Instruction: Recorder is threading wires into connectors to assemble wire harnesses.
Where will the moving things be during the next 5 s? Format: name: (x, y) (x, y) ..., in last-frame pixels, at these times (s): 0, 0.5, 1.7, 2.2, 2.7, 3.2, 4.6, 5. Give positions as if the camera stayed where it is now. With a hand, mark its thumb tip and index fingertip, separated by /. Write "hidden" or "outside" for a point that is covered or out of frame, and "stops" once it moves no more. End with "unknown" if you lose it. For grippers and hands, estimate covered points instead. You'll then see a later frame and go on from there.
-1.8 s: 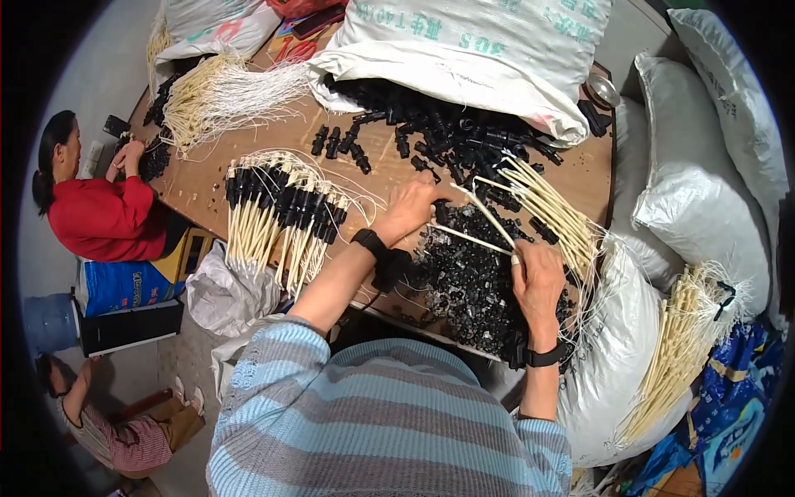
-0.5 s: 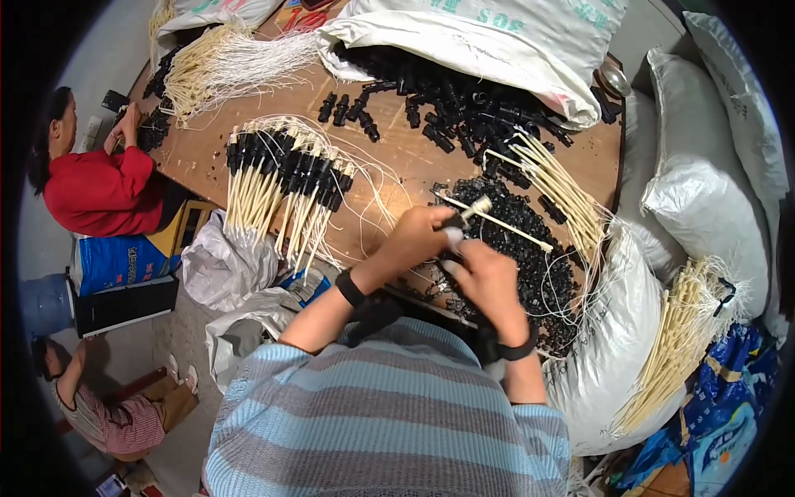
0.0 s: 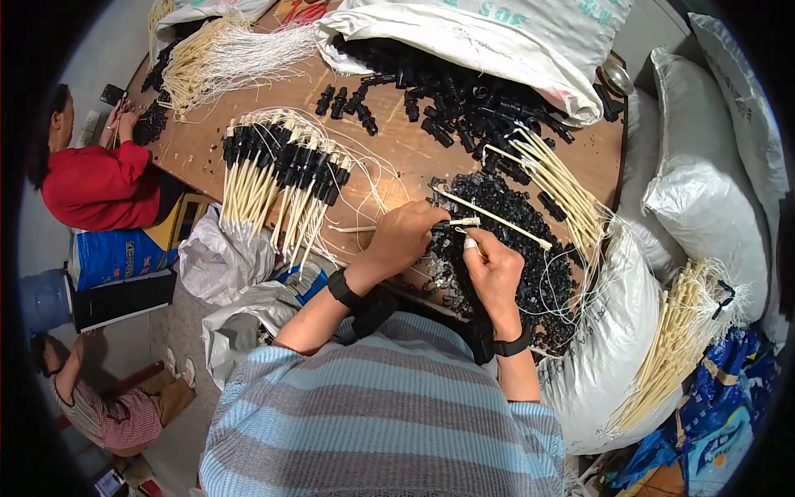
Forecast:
cream rod with white wire: (429, 225) (385, 231) (374, 242) (431, 247) (405, 238) (391, 233) (392, 234) (384, 228)
black plastic connector: (441, 226) (447, 240) (444, 250) (462, 250) (467, 248) (459, 242) (456, 238) (451, 237)
left hand: (422, 232)/(442, 217) (431, 246)/(456, 228) (434, 243)/(445, 242) (421, 179)/(432, 171) (470, 250)/(481, 245) (448, 235)/(459, 227) (448, 243)/(462, 226) (445, 243)/(461, 223)
right hand: (471, 242)/(469, 232) (463, 247)/(461, 234) (453, 248)/(452, 239) (475, 249)/(472, 249) (471, 244)/(467, 237) (470, 238)/(472, 235) (478, 257)/(472, 236) (474, 246)/(476, 234)

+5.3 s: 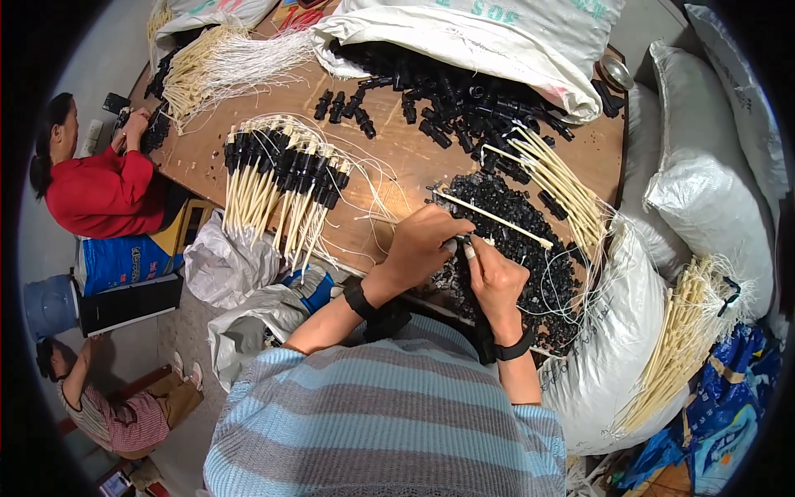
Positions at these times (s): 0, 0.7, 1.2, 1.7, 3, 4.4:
cream rod with white wire: (390, 222) (376, 229) (408, 194) hidden hidden hidden
cream rod with white wire: (494, 219) (494, 219) (494, 219) (475, 209) (415, 202) (375, 231)
black plastic connector: (460, 237) (456, 245) (388, 199) hidden hidden hidden
black plastic connector: hidden hidden hidden hidden (418, 202) (451, 241)
left hand: (447, 243)/(468, 222) (443, 248)/(457, 231) (378, 206)/(383, 195) (403, 150)/(414, 129) (431, 216)/(429, 206) (439, 239)/(453, 230)
right hand: (471, 248)/(473, 239) (464, 252)/(466, 240) (459, 220)/(461, 210) (504, 228)/(506, 216) (510, 242)/(514, 243) (459, 244)/(459, 236)

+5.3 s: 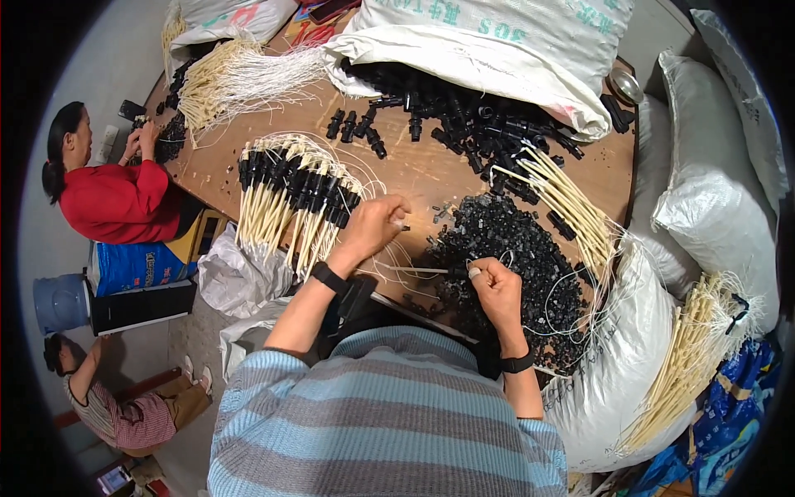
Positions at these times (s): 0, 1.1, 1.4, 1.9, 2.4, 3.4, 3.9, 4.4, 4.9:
cream rod with white wire: (432, 271) (390, 249) (390, 251) (386, 257) (373, 250) hidden hidden hidden hidden
cream rod with white wire: hidden hidden hidden hidden hidden hidden (550, 219) (483, 247) (458, 242)
black plastic connector: (458, 271) (449, 249) (446, 252) (452, 260) (446, 265) hidden hidden hidden hidden
black plastic connector: hidden hidden hidden hidden hidden (455, 177) (437, 196) (445, 227) (454, 248)
left hand: (396, 223)/(405, 209) (456, 253)/(460, 236) (448, 255)/(456, 244) (447, 272)/(465, 251) (438, 268)/(451, 255) (446, 173)/(463, 166) (434, 204)/(447, 187) (431, 236)/(457, 225) (437, 256)/(454, 245)
right hand: (473, 271)/(472, 269) (463, 252)/(458, 250) (462, 255)/(460, 254) (484, 267)/(479, 255) (452, 268)/(457, 260) (555, 253)/(560, 243) (572, 242)/(576, 240) (506, 270)/(501, 260) (494, 270)/(495, 263)

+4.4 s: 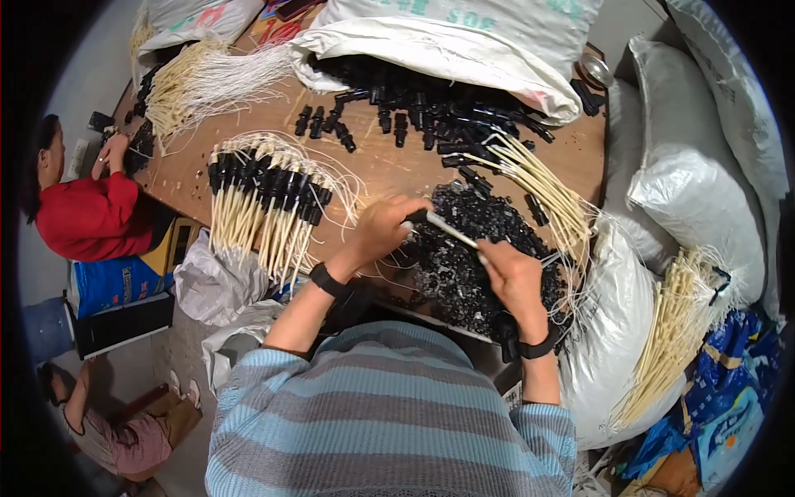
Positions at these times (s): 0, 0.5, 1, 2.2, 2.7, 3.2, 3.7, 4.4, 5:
cream rod with white wire: (457, 234) (432, 230) (428, 231) (354, 251) (399, 271) (405, 256) (373, 240) (370, 244) (337, 244)
black plastic connector: (417, 216) (428, 237) (421, 237) (425, 252) (429, 265) (435, 258) (431, 242) (442, 254) (424, 239)
left hand: (404, 226)/(430, 213) (411, 246)/(428, 234) (414, 246)/(423, 230) (419, 255)/(428, 247) (400, 247)/(409, 240) (400, 202)/(400, 193) (440, 244)/(445, 226) (433, 260)/(453, 238) (408, 248)/(417, 233)
right hand: (481, 255)/(477, 245) (469, 256)/(471, 249) (440, 260)/(441, 249) (440, 258)/(438, 248) (439, 265)/(436, 259) (448, 254)/(445, 254) (444, 246)/(439, 241) (476, 246)/(468, 236) (436, 242)/(443, 230)

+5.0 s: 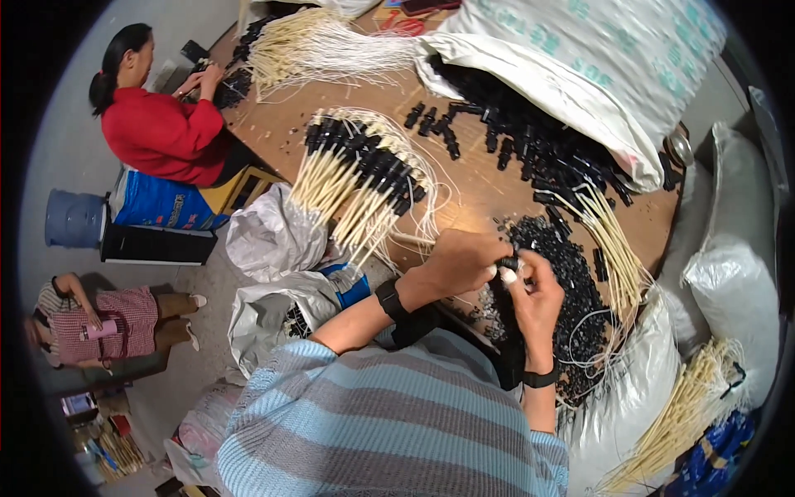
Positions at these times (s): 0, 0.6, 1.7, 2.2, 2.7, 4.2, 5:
cream rod with white wire: hidden hidden (598, 267) (564, 264) (533, 285) (457, 254) (441, 258)
black plastic connector: hidden hidden (557, 236) (506, 235) (492, 238) (508, 273) (503, 283)
left hand: (490, 267)/(503, 256) (473, 206)/(492, 186) (546, 247)/(566, 233) (505, 248)/(523, 239) (489, 245)/(512, 238) (490, 274)/(515, 262) (497, 280)/(504, 274)
right hand: (516, 269)/(525, 260) (552, 272)/(563, 260) (605, 290)/(607, 290) (590, 306)/(597, 304) (550, 321)/(553, 314) (521, 285)/(522, 277) (509, 287)/(508, 278)

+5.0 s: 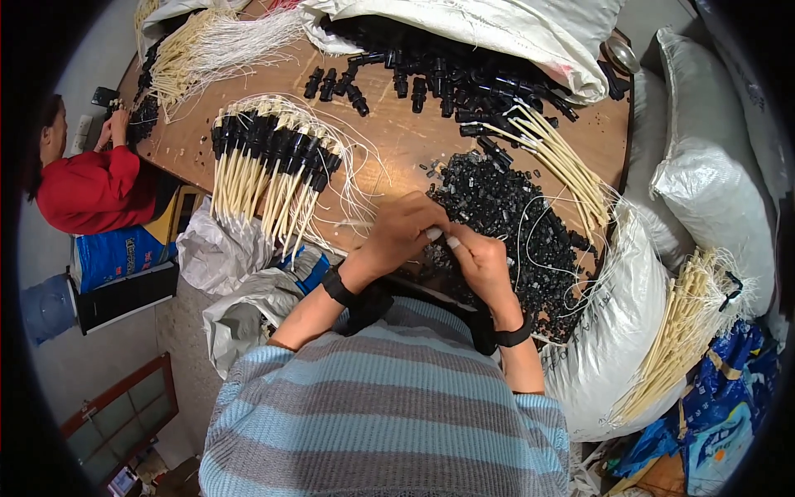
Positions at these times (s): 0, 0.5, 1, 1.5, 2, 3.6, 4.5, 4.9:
cream rod with white wire: (368, 224) (371, 230) (410, 255) (421, 237) (387, 223) (325, 206) hidden hidden
black plastic connector: (443, 232) (444, 224) (442, 252) (452, 241) (461, 227) (414, 200) hidden hidden
black plastic connector: hidden hidden hidden hidden hidden hidden (499, 158) (464, 147)
bunch of cream rods with wires: (568, 160) (568, 160) (568, 160) (568, 160) (568, 160) (568, 160) (568, 160) (550, 152)
left hand: (435, 230)/(441, 222) (438, 225)/(451, 211) (397, 205)/(403, 195) (409, 186)/(424, 176) (458, 221)/(474, 214) (398, 204)/(405, 190) (488, 162)/(507, 150) (461, 157)/(476, 141)
right hand: (451, 235)/(447, 225) (455, 231)/(453, 225) (457, 243)/(454, 241) (465, 235)/(462, 237) (463, 221)/(456, 220) (420, 205)/(426, 183) (533, 181)/(535, 180) (566, 184)/(580, 168)

